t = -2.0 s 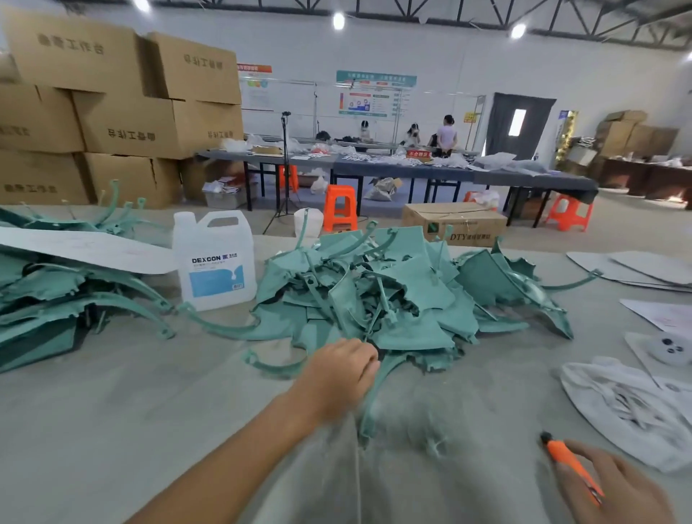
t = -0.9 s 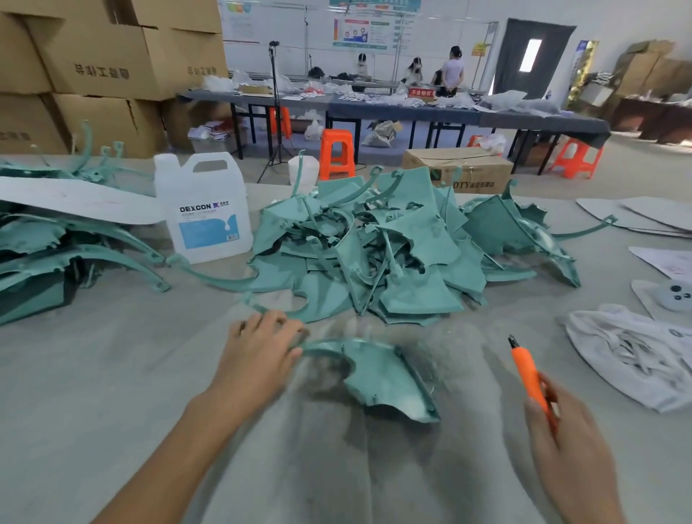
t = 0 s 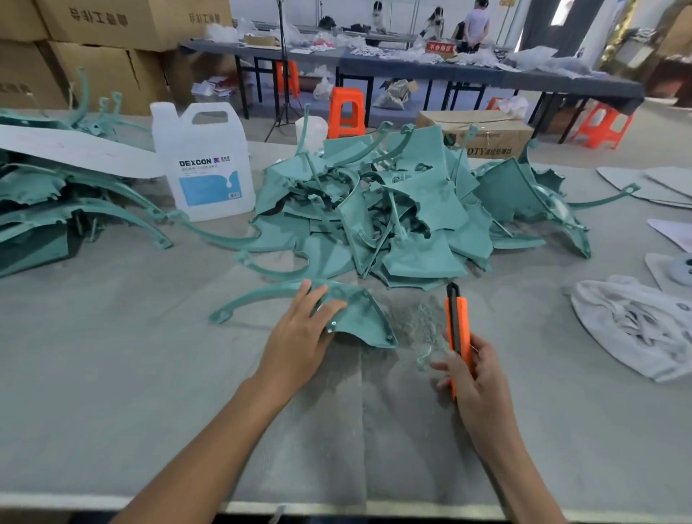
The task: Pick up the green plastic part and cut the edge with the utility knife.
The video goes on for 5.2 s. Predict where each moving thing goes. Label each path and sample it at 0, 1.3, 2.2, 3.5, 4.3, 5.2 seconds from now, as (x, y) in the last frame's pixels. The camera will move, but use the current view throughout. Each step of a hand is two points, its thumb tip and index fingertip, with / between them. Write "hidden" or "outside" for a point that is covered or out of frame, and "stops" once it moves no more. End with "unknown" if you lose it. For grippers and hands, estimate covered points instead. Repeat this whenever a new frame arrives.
green plastic part with a long curved arm: (348, 309) (350, 308) (305, 325) (309, 328) (311, 328) (291, 297)
orange utility knife: (458, 333) (441, 330) (381, 353) (373, 363) (369, 362) (394, 331)
left hand: (328, 333)/(340, 305) (353, 342)/(372, 318) (326, 303)/(297, 287) (318, 320)/(301, 302) (319, 319)/(301, 298) (269, 302)/(288, 305)
right hand: (449, 355)/(450, 339) (440, 351)/(438, 341) (380, 362)/(375, 334) (381, 357)/(364, 335) (376, 359)/(363, 336) (398, 352)/(392, 325)

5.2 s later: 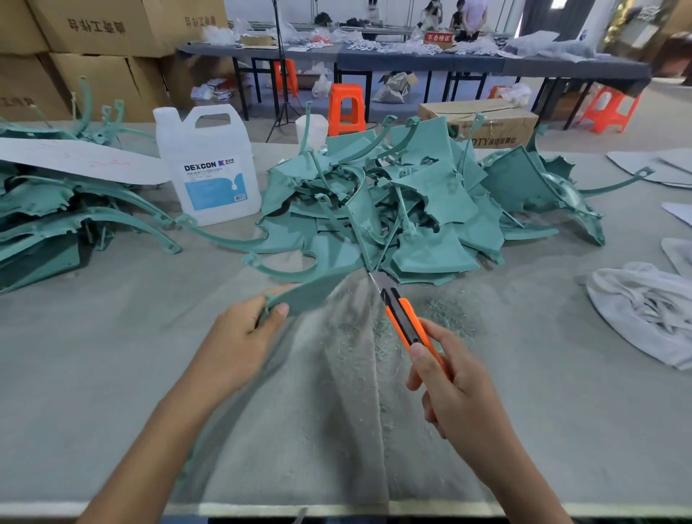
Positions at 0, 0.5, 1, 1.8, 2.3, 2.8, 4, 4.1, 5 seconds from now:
green plastic part with a long curved arm: (303, 296) (303, 316) (301, 311) (315, 316) (316, 309) (313, 306) (283, 379) (281, 379) (214, 364)
orange utility knife: (410, 327) (405, 354) (409, 335) (391, 347) (370, 348) (377, 343) (329, 358) (335, 364) (416, 361)
left hand: (281, 302)/(301, 304) (289, 335)/(315, 305) (284, 325)/(309, 299) (314, 326)/(313, 300) (314, 319)/(313, 297) (310, 316)/(315, 302) (282, 380)/(275, 375) (293, 384)/(278, 380) (255, 421)/(203, 344)
right hand: (415, 348)/(407, 321) (408, 362)/(401, 327) (407, 347)/(398, 312) (399, 371)/(389, 331) (379, 375)/(370, 330) (377, 367)/(372, 325) (315, 385)/(333, 374) (325, 386)/(341, 377) (409, 381)/(416, 374)

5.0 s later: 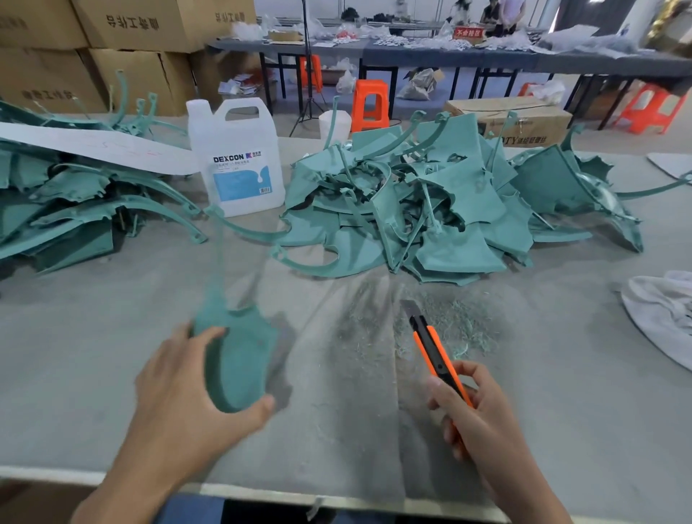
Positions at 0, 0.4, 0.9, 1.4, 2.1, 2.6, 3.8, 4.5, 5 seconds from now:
green plastic part with a long curved arm: (238, 351) (341, 353) (350, 335) (351, 335) (355, 337) (355, 340) (361, 360) (368, 362) (369, 362)
orange utility knife: (437, 361) (480, 374) (429, 369) (425, 367) (428, 363) (430, 363) (438, 366) (436, 361) (443, 345)
left hand: (275, 409)/(227, 331) (335, 409)/(353, 338) (366, 368)/(340, 311) (366, 370)/(341, 312) (373, 374)/(351, 321) (374, 380)/(352, 322) (402, 399)/(351, 354) (404, 397)/(357, 348) (407, 395)/(355, 345)
right hand: (429, 380)/(437, 374) (488, 400)/(480, 375) (429, 383)/(434, 381) (429, 384)/(440, 385) (441, 374)/(438, 366) (441, 378)/(437, 368) (441, 381)/(450, 375) (436, 377)/(444, 366) (443, 357)/(454, 352)

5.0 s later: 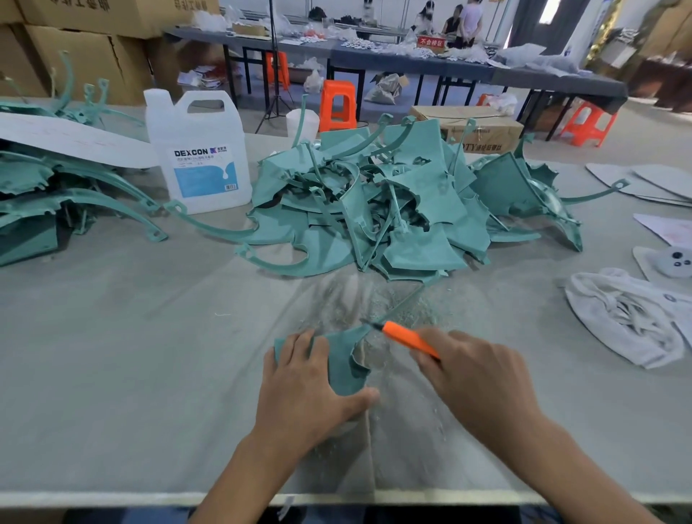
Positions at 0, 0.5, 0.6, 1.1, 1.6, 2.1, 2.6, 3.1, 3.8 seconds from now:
green plastic part with a long curved arm: (339, 359) (339, 361) (339, 366) (263, 379) (258, 384) (258, 378) (231, 334) (240, 302) (243, 308)
orange utility knife: (411, 339) (475, 267) (460, 266) (432, 284) (434, 297) (435, 301) (407, 332) (386, 363) (388, 357)
left hand: (377, 389)/(326, 343) (374, 391)/(329, 352) (373, 400)/(329, 361) (357, 335)/(349, 303) (365, 331)/(365, 328) (400, 376)/(379, 401) (334, 345)/(340, 338) (308, 341)/(310, 343) (304, 345)/(309, 340)
right hand: (411, 351)/(421, 346) (445, 285)/(470, 300) (430, 285)/(456, 299) (405, 301)/(409, 300) (405, 312)/(408, 311) (407, 309)/(408, 317) (384, 327)/(380, 334) (385, 372)/(383, 346) (387, 364)/(383, 330)

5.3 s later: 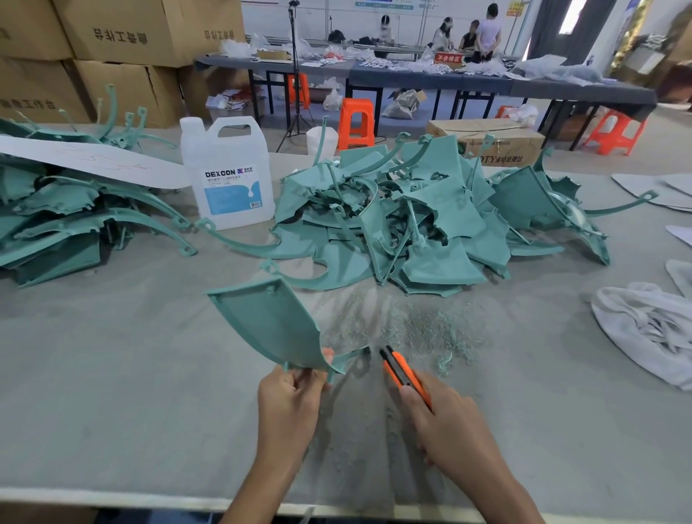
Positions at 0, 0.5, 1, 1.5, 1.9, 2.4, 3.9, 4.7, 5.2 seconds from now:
green plastic part with a long curved arm: (274, 324) (247, 329) (293, 363) (323, 408) (313, 375) (343, 323) (317, 342) (321, 339) (325, 339)
orange utility knife: (405, 377) (448, 347) (474, 362) (452, 345) (440, 340) (389, 363) (371, 367) (424, 307) (391, 315)
left hand: (325, 357)/(327, 367) (383, 373)/(363, 347) (290, 393)/(271, 338) (328, 495)/(318, 367) (283, 409)/(314, 348) (312, 348)/(325, 304) (302, 357)/(309, 323) (304, 356)/(308, 321) (303, 362)/(310, 322)
right hand: (405, 386)/(398, 371) (421, 348)/(421, 342) (452, 344)/(453, 353) (426, 345)/(432, 348) (417, 348)/(419, 339) (394, 379)/(399, 380) (373, 385)/(377, 391) (422, 310)/(439, 329) (391, 320)/(416, 330)

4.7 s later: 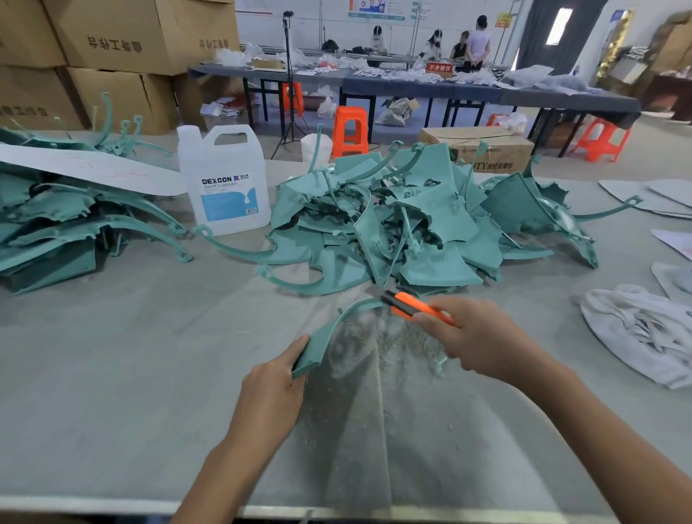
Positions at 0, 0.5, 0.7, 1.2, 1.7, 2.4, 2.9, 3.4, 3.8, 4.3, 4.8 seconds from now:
green plastic part with a long curved arm: (318, 344) (322, 343) (320, 346) (312, 349) (319, 343) (383, 401) (315, 332) stops
orange utility knife: (418, 310) (385, 318) (441, 309) (364, 366) (435, 315) (413, 329) (398, 376) (345, 374) (359, 356) (409, 344) (447, 386)
left hand: (301, 360)/(305, 325) (300, 366)/(306, 327) (298, 367)/(304, 328) (303, 363)/(308, 330) (309, 362)/(311, 329) (376, 386)/(353, 318) (308, 331)/(291, 339) (312, 328)/(294, 343) (309, 331)/(290, 345) (306, 334)/(284, 350) (303, 327)/(278, 346)
right hand: (417, 313)/(433, 331) (386, 324)/(411, 333) (440, 305)/(454, 318) (363, 376)/(374, 382) (433, 321)/(439, 342) (398, 380)/(411, 347) (393, 369)/(384, 361) (339, 363)/(328, 356) (353, 343)/(340, 329) (408, 354)/(407, 346) (578, 323)/(624, 317)

